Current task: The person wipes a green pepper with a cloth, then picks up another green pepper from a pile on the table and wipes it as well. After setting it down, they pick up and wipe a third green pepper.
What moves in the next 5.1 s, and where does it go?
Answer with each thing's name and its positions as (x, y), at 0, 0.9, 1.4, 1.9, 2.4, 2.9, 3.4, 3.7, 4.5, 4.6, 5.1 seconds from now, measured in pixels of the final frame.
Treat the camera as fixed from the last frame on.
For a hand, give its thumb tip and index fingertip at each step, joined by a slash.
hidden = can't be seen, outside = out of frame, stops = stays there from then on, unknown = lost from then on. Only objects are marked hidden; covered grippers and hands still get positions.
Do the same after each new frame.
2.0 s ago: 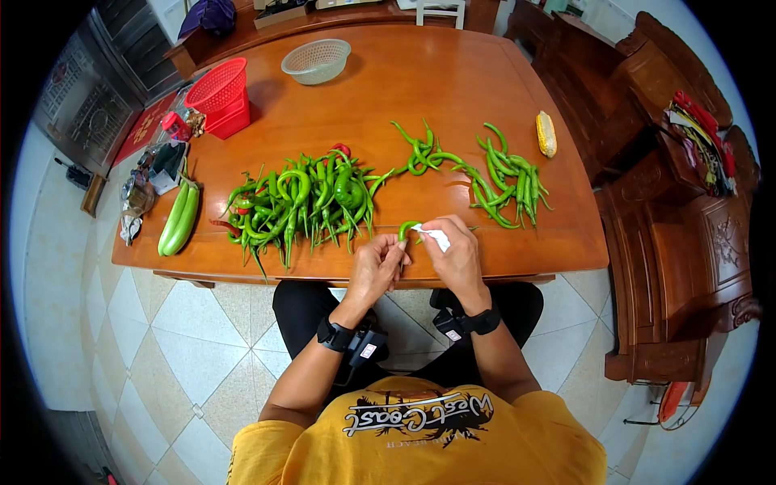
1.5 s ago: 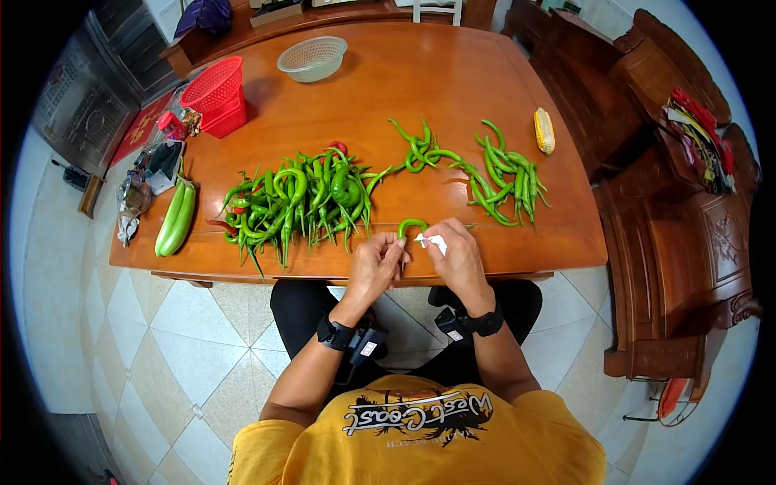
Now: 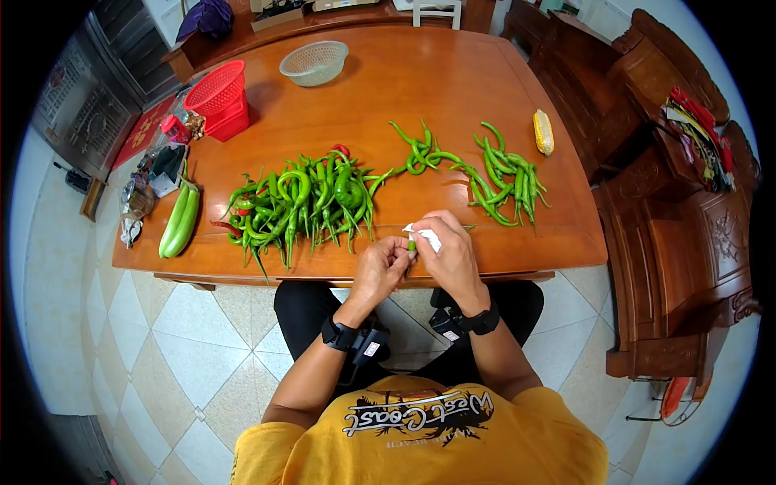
white cloth: (428, 238) (456, 253) (444, 243) (448, 243) (460, 248) (460, 262) (459, 273) (460, 284) (449, 266) (448, 260) (416, 240)
curled green pepper: (412, 241) (426, 233) (421, 234) (423, 234) (422, 235) (420, 248) (426, 262) (434, 277) (431, 266) (431, 263) (404, 235)
left hand: (412, 252)/(413, 250) (413, 251)/(412, 252) (411, 251)/(411, 251) (412, 252)/(411, 253) (406, 253)/(410, 262) (405, 267)/(410, 277) (421, 289)/(420, 295) (422, 309)/(422, 304) (400, 286)/(409, 273) (404, 285)/(413, 271) (407, 268)/(412, 253)
right hand: (421, 234)/(420, 226) (451, 250)/(451, 244) (435, 241)/(436, 232) (439, 245)/(442, 233) (443, 247)/(443, 237) (439, 261)/(436, 251) (437, 268)/(436, 267) (439, 275)/(433, 261) (435, 253)/(425, 240) (431, 249)/(424, 238) (421, 248)/(410, 224)

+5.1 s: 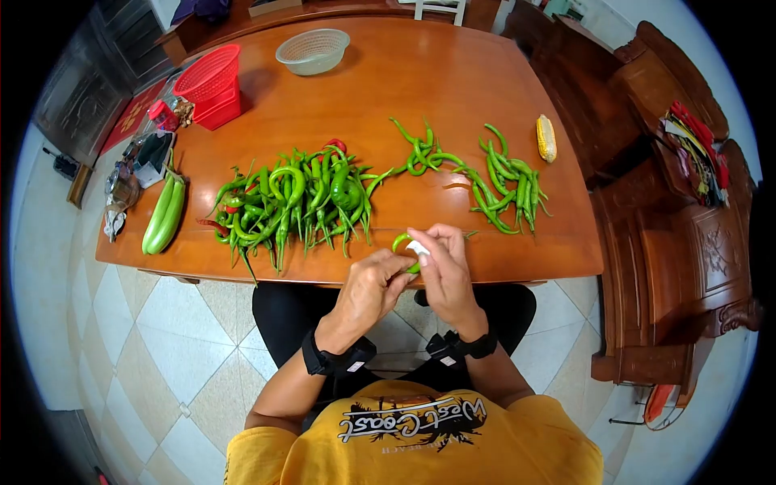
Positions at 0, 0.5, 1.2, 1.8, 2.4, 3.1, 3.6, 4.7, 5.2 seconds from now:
white cloth: (418, 249) (493, 225) (499, 219) (471, 257) (478, 242) (471, 231) (468, 233) (432, 251) (430, 252)
curled green pepper: (405, 242) (393, 220) (288, 169) stops
long green pepper: (486, 211) (486, 211) (480, 199) (438, 247) (429, 233) (402, 224) (437, 246) (422, 257) (423, 257)
left hand: (408, 277)/(413, 261) (389, 251)/(388, 240) (313, 194)/(306, 178) (410, 247)/(420, 228) (403, 259)/(403, 265) (393, 255)/(390, 253) (401, 269)/(406, 254) (404, 265)/(403, 255) (405, 264)/(404, 255)
right hand: (423, 257)/(413, 232) (484, 219)/(483, 209) (483, 218)/(491, 204) (451, 255)/(449, 241) (484, 226)/(473, 214) (466, 228)/(463, 218) (464, 239)/(468, 223) (442, 256)/(429, 238) (437, 255)/(426, 240)

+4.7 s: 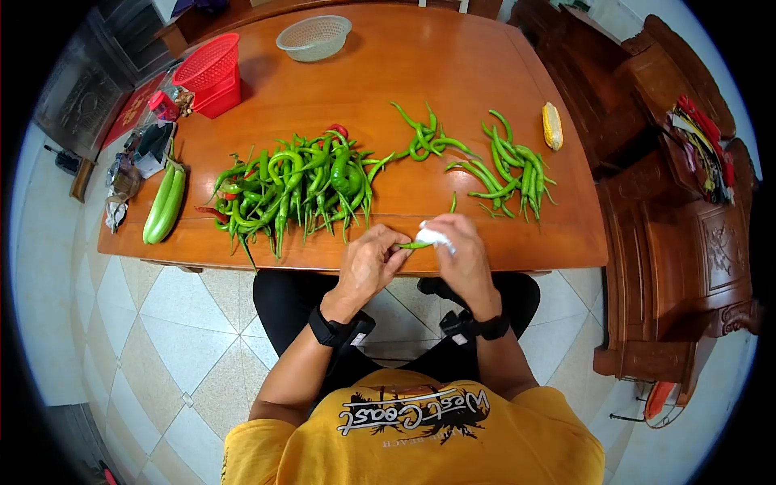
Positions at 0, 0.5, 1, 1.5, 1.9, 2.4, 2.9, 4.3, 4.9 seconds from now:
white cloth: (434, 238) (432, 238) (439, 232) (448, 218) (423, 254) (440, 231) (458, 217) (452, 216) (472, 210)
long green pepper: (424, 244) (425, 243) (432, 240) (437, 235) (447, 218) (430, 238) (437, 232) (429, 219) (429, 211)
right hand: (444, 243)/(431, 224) (439, 241)/(428, 226) (443, 238)/(436, 219) (451, 220)/(449, 206) (422, 254)/(414, 243) (446, 235)/(440, 224) (463, 223)/(460, 210) (455, 220)/(453, 207) (475, 214)/(473, 201)

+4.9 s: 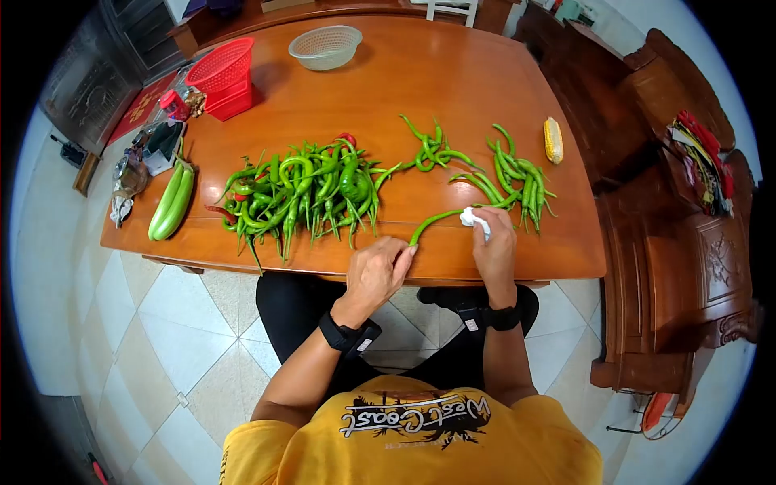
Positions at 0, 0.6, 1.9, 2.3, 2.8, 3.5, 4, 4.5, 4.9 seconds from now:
white cloth: (474, 219) (453, 223) (465, 249) (449, 240) (459, 236) (443, 236) (456, 229) stops
long green pepper: (433, 219) (430, 220) (483, 188) stops
long green pepper: (506, 202) (506, 202) (439, 242) (430, 245) (436, 248) (421, 245) (430, 234) stops
left hand: (414, 250)/(404, 251) (413, 249)/(404, 250) (423, 261)/(421, 241) (416, 260)/(411, 250) (416, 267)/(416, 255) (415, 257)/(410, 254) (418, 254)/(410, 255) (423, 256)/(409, 258) (423, 261)/(406, 264)
right hand: (477, 224)/(475, 211) (459, 226)/(455, 214) (460, 241)/(449, 217) (444, 242)/(448, 224) (453, 240)/(454, 226) (441, 241)/(442, 228) (458, 231)/(457, 219) (453, 232)/(450, 222) (451, 231)/(448, 221)

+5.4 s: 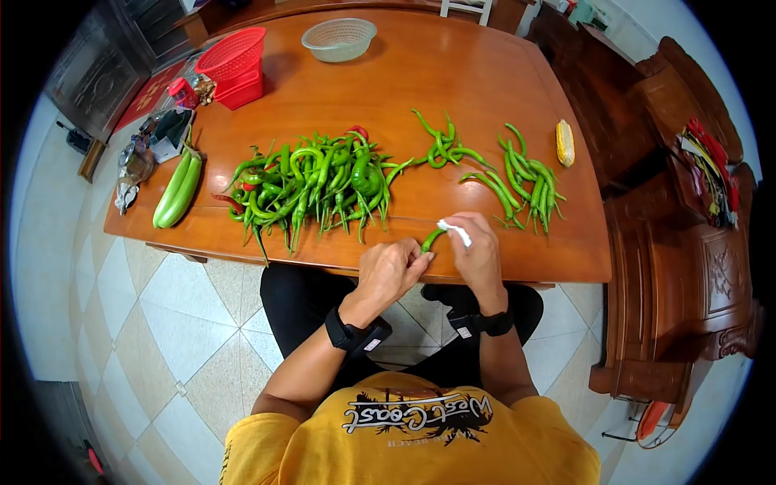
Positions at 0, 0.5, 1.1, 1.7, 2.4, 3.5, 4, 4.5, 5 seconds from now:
white cloth: (455, 230) (435, 246) (456, 235) (464, 239) (475, 225) (445, 267) (442, 265) (438, 288) (429, 306)
long green pepper: (434, 236) (423, 246) (437, 231) (438, 228) (453, 241) (459, 234) (456, 233) (451, 255) (431, 271)
left hand: (431, 255)/(413, 261) (427, 253)/(412, 259) (431, 252)/(412, 261) (426, 244)/(414, 257) (425, 261)/(425, 251) (424, 260)/(417, 254) (423, 264)/(416, 259) (424, 290)/(414, 287) (420, 311)/(421, 304)
right hand: (453, 232)/(450, 222) (432, 250)/(425, 232) (459, 239)/(450, 217) (457, 244)/(456, 223) (472, 227)/(472, 212) (437, 263)/(433, 253) (436, 265)/(432, 253) (434, 289)/(432, 277) (427, 309)/(424, 299)

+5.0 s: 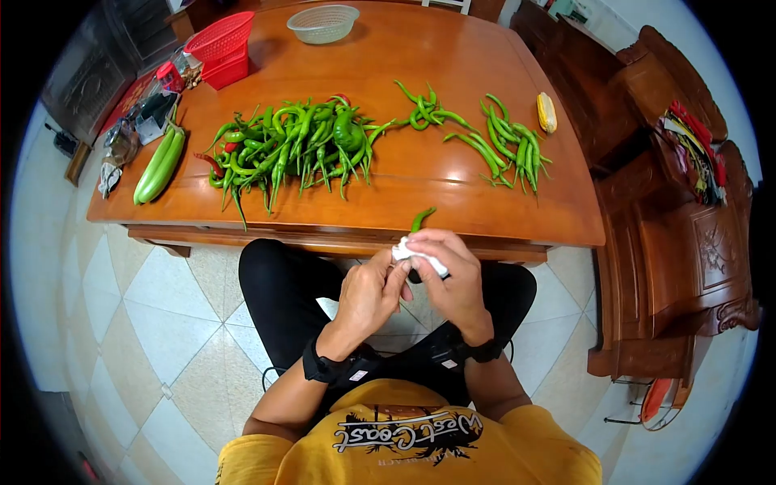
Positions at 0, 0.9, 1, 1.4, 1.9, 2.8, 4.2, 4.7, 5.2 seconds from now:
white cloth: (418, 255) (437, 264) (440, 266) (460, 279) (498, 324) (616, 316) (574, 282) (570, 272) (558, 274)
long green pepper: (418, 223) (404, 245) (405, 245) (430, 283) (457, 277) (585, 315) (547, 284) (543, 278) (533, 280)
left hand: (409, 265)/(409, 261) (414, 281)/(412, 285) (414, 286)/(412, 287) (423, 312)/(432, 303) (452, 328)/(458, 307) (566, 339)/(578, 317) (533, 307)/(542, 287) (521, 299)/(536, 282) (513, 292)/(530, 278)
right hand: (417, 259)/(413, 247) (424, 261)/(418, 248) (427, 263)/(420, 250) (444, 273)/(439, 259) (479, 317)/(479, 305) (609, 311)/(618, 299) (564, 291)/(577, 273) (563, 279)/(572, 262) (553, 282)/(559, 265)

